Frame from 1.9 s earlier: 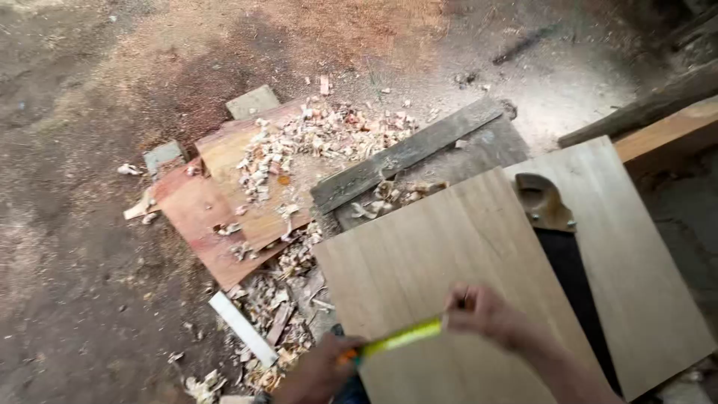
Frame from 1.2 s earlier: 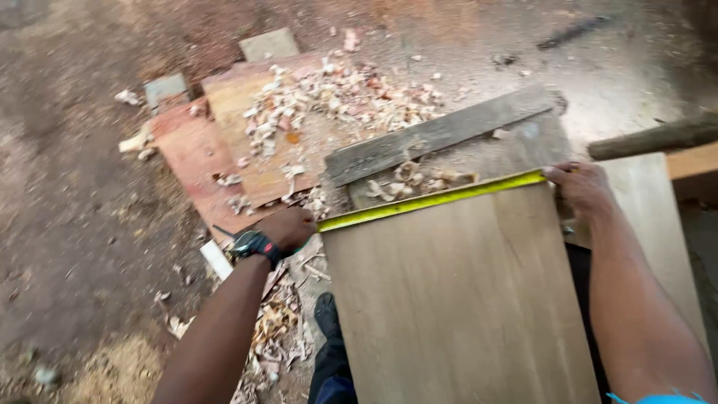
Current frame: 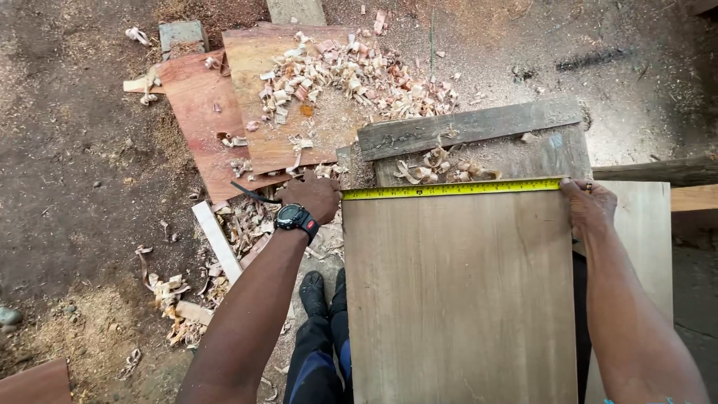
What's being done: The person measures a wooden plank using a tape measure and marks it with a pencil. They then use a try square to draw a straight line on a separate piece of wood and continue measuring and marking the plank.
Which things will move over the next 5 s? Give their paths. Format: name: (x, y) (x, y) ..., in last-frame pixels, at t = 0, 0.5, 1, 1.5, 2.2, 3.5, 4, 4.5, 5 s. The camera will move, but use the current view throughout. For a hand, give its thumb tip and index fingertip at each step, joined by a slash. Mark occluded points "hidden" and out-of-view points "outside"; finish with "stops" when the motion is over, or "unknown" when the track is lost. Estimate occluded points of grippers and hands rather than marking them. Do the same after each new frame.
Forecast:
yellow pencil: (588, 187) (589, 183) (589, 187) (473, 202) (381, 217) stops
right hand: (562, 179)/(568, 183) (562, 178)/(565, 180) (564, 180)/(567, 183) (512, 175)/(461, 191) (367, 211)/(372, 210) stops

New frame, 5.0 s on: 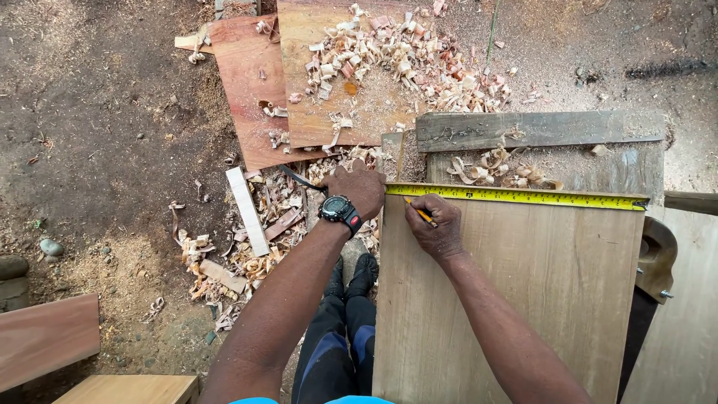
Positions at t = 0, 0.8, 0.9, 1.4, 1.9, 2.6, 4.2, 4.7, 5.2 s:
orange and black tape measure with yellow blade: (505, 195) (509, 195) (507, 194) (529, 248) (432, 370) outside outside stops
yellow pencil: (422, 213) (495, 260) (504, 274) outside outside outside hidden outside outside
dark wooden hand plane: hidden hidden hidden hidden outside outside (415, 326) (436, 380) (442, 381)
left hand: (375, 191)/(378, 185) (383, 195)/(382, 184) (381, 193)/(380, 190) (373, 285)/(362, 293) (407, 381)/(404, 388) outside outside outside outside
right hand: (408, 206)/(413, 207) (508, 261)/(500, 266) (515, 273)/(510, 281) (540, 401)/outside outside outside unknown

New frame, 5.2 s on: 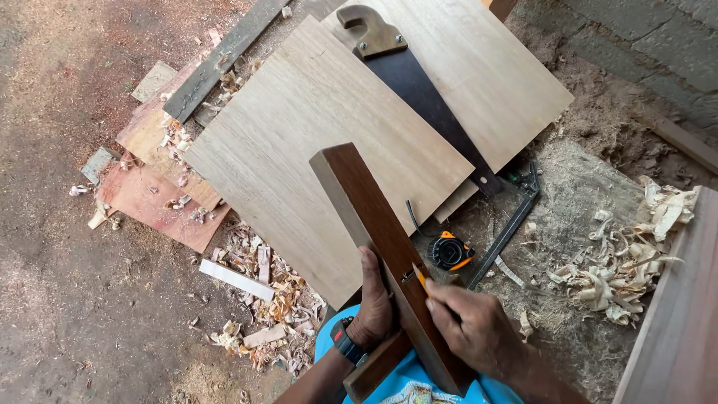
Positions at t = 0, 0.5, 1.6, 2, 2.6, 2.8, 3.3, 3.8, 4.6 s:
yellow pencil: (421, 277) (420, 294) (430, 298) (425, 278) (423, 303) (414, 273) (416, 300) (412, 276) (413, 298)
left hand: (360, 252)/(412, 252) (356, 254)/(410, 252) (351, 253)/(411, 256) (361, 258)/(423, 263) (357, 257)/(414, 255) (358, 257)/(415, 257) (351, 252)/(408, 254) stops
right hand: (431, 300)/(430, 281) (433, 318)/(429, 301) (448, 307)/(433, 296) (436, 296)/(428, 284) (436, 317)/(428, 297) (429, 297)/(423, 280) (430, 318)/(425, 299) (423, 296)/(418, 276) (423, 310)/(419, 292)

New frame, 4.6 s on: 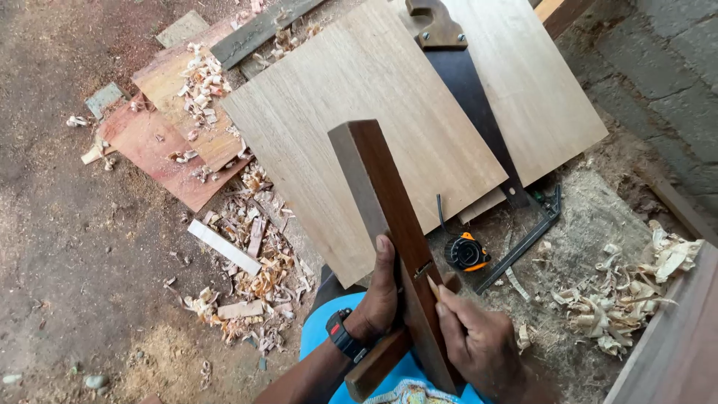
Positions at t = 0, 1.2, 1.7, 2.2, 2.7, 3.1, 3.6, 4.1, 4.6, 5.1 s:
yellow pencil: (434, 287) (436, 273) (444, 279) (438, 283) (433, 267) (437, 281) (436, 282) (435, 273) (437, 280) (435, 274)
right hand: (443, 300)/(441, 282) (447, 295)/(443, 273) (455, 289)/(445, 274) (448, 297)/(442, 279) (445, 286)/(441, 268) (448, 297)/(443, 278) stops

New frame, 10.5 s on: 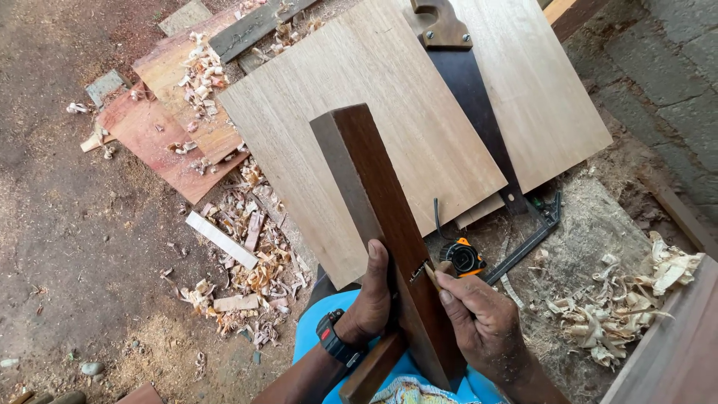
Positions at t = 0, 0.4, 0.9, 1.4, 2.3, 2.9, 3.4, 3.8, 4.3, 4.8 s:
yellow pencil: (433, 278) (431, 277) (432, 286) (430, 276) (443, 280) (454, 284) (463, 287) (427, 278) (424, 272) (429, 282)
right hand: (444, 293)/(437, 276) (443, 296)/(436, 280) (445, 296)/(437, 278) (444, 291)/(435, 273) (452, 303)/(445, 285) (462, 292)/(451, 289) (454, 301)/(459, 301) (435, 292)/(433, 275) (436, 291)/(430, 276) (437, 300)/(434, 279)

